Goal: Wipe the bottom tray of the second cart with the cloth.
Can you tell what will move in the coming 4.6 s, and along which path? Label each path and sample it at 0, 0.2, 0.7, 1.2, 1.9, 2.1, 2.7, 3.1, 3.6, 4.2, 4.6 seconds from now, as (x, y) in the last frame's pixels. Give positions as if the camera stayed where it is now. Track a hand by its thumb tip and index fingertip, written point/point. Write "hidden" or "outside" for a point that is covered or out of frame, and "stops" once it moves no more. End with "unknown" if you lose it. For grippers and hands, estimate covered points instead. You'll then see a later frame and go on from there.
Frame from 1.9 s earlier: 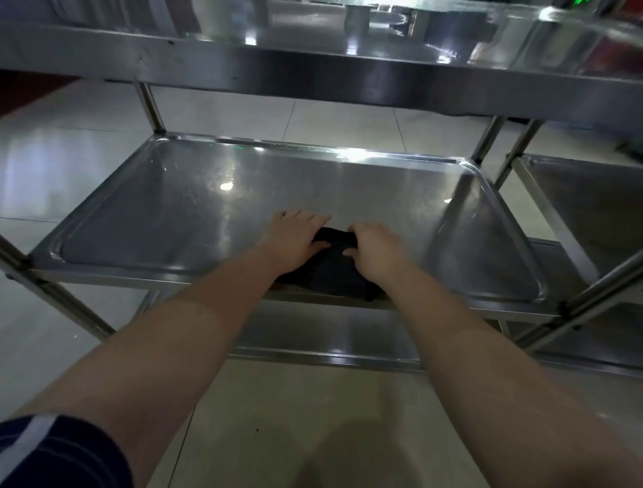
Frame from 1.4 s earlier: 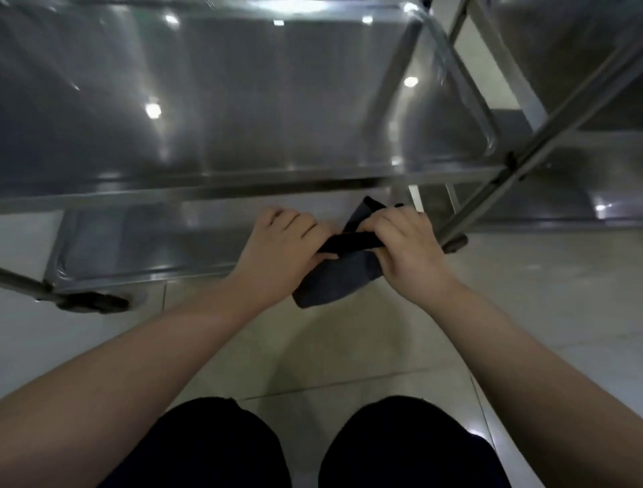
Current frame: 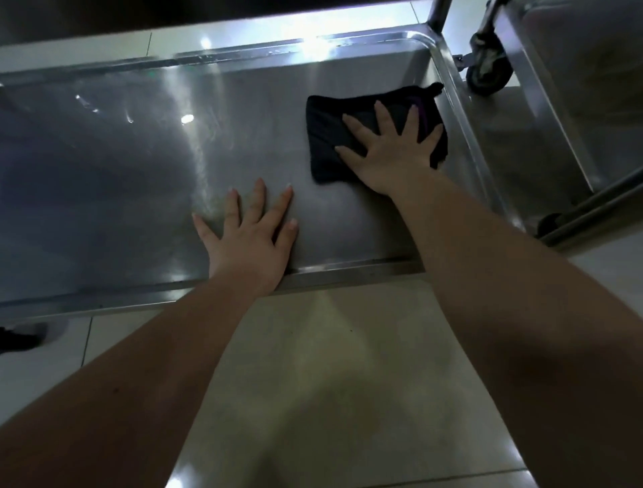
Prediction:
dark grey and purple cloth: (376, 135) (396, 208) (359, 229) (443, 216) (407, 104) (428, 148) (418, 109) (455, 211) (379, 215) (424, 204) (302, 183)
left hand: (289, 220)/(286, 185) (290, 220)/(285, 185) (287, 219)/(285, 186) (295, 205)/(292, 169) (300, 205)/(296, 165) (303, 206)/(298, 166) (306, 208)/(301, 169) (303, 209)/(301, 173) (210, 222)/(209, 187) (209, 221)/(208, 186) (198, 229)/(196, 192)
right hand: (337, 148)/(350, 115) (358, 222)/(364, 179) (326, 251)/(333, 204) (405, 232)/(413, 185) (368, 118)/(376, 89) (390, 165)/(398, 128) (379, 124)/(388, 94) (412, 229)/(417, 183) (331, 231)/(348, 185) (374, 207)/(400, 174) (266, 197)/(276, 160)

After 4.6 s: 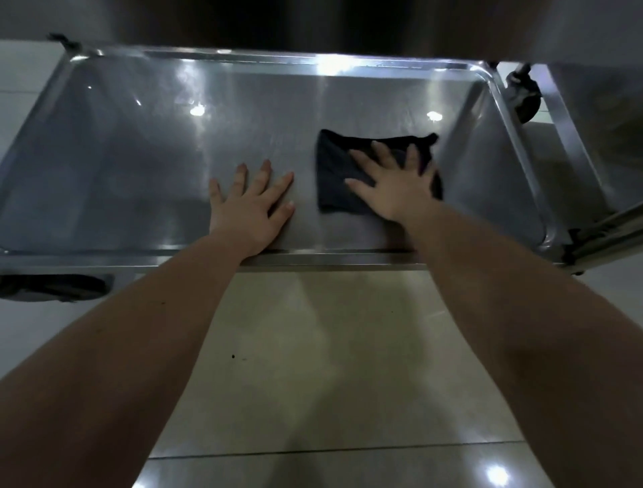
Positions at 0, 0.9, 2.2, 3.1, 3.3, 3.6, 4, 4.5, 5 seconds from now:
dark grey and purple cloth: (378, 174) (367, 152) (296, 215) (201, 197) (228, 206) (226, 216) (178, 216) (111, 197) (179, 171)
left hand: (290, 200)/(287, 169) (300, 202)/(274, 162) (310, 220)/(296, 176) (262, 202)/(242, 168) (305, 217)/(286, 179) (267, 228)/(254, 184) (227, 224)/(212, 184) (155, 195)/(134, 162) (212, 182)/(210, 148)
right hand: (347, 181)/(355, 152) (345, 160)/(354, 135) (387, 223)/(396, 196) (368, 233)/(379, 201) (367, 233)/(378, 201) (367, 233)/(378, 202) (286, 210)/(296, 181) (255, 215)/(259, 184) (262, 212)/(274, 180)

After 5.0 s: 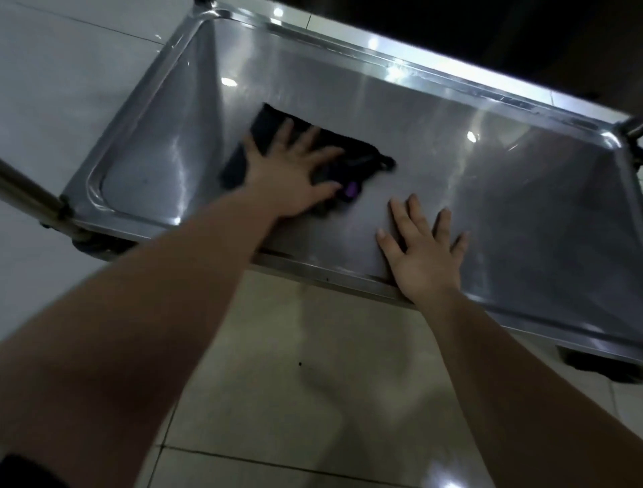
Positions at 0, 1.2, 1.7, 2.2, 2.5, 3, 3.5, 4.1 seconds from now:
dark grey and purple cloth: (298, 163) (267, 221) (135, 195) (202, 97) (157, 186) (183, 115) (150, 180) (392, 244)
left hand: (332, 184)/(333, 146) (312, 249)/(308, 199) (183, 216)/(166, 164) (250, 114)/(234, 76) (202, 207)/(192, 155) (231, 138)/(217, 97) (201, 205)/(189, 150) (410, 278)/(407, 224)
right hand: (383, 229)/(397, 197) (377, 226)/(386, 197) (291, 213)/(304, 177) (289, 216)/(302, 178) (290, 217)/(303, 180) (288, 211)/(304, 174) (386, 228)/(395, 194) (465, 259)/(477, 226)

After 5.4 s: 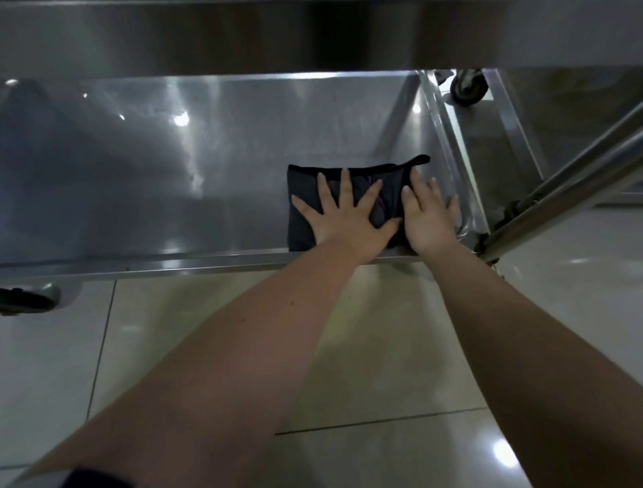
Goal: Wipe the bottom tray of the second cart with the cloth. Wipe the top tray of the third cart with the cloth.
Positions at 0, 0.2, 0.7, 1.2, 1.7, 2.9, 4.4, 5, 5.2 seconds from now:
dark grey and purple cloth: (348, 207) (346, 207) (340, 212) (351, 270) hidden hidden hidden hidden hidden
left hand: (400, 222)/(380, 184) (338, 192)/(336, 166) (319, 202)/(319, 175) (306, 263)/(298, 239) unknown
right hand: (405, 188)/(411, 171) (387, 182)/(405, 156) (361, 207)/(360, 185) (394, 279)/(395, 252) unknown

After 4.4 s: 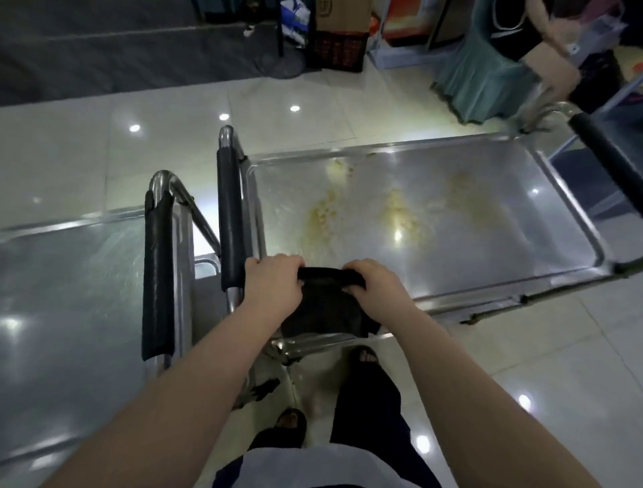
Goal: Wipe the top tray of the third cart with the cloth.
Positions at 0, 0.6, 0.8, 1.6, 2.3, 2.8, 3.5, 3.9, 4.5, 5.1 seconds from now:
dark grey and purple cloth: (328, 300) (327, 292) (325, 296) (281, 219) (297, 299) (296, 182) (309, 213) (311, 218) (332, 252) (346, 237)
left hand: (298, 273)/(302, 262) (346, 283)/(330, 258) (350, 290)/(323, 263) (306, 212)/(286, 189) (324, 293)/(302, 264) (322, 177)/(302, 157) (330, 198)/(312, 179) (338, 219)/(319, 197) (361, 245)/(339, 220) (378, 247)/(360, 222)
right hand: (346, 283)/(342, 264) (374, 200)/(371, 185) (366, 186)/(363, 170) (353, 186)/(351, 169) (352, 186)/(352, 168) (351, 187)/(350, 170) (353, 186)/(352, 168) (353, 187)/(351, 169) (375, 181)/(374, 165) (376, 181)/(374, 164)

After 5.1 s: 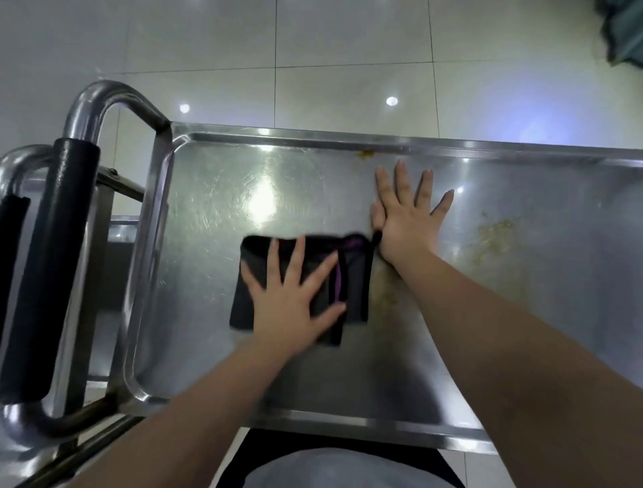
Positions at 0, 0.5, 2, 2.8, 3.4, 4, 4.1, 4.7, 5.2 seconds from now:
dark grey and purple cloth: (300, 287) (304, 208) (308, 190) (245, 185) (203, 175) (190, 205) (189, 230) (201, 244) (304, 232)
left hand: (343, 314)/(331, 265) (343, 210)/(329, 167) (355, 183)/(335, 146) (296, 172)/(271, 138) (251, 174)/(230, 137) (231, 214)/(215, 176) (235, 228)/(210, 192) (241, 245)/(219, 208) (332, 251)/(322, 205)
right hand: (381, 199)/(388, 167) (381, 199)/(389, 166) (380, 203)/(386, 170) (365, 215)/(376, 182) (351, 219)/(366, 188) (351, 222)/(364, 189) (352, 221)/(364, 190) (385, 272)/(393, 237) (384, 269)/(393, 234)

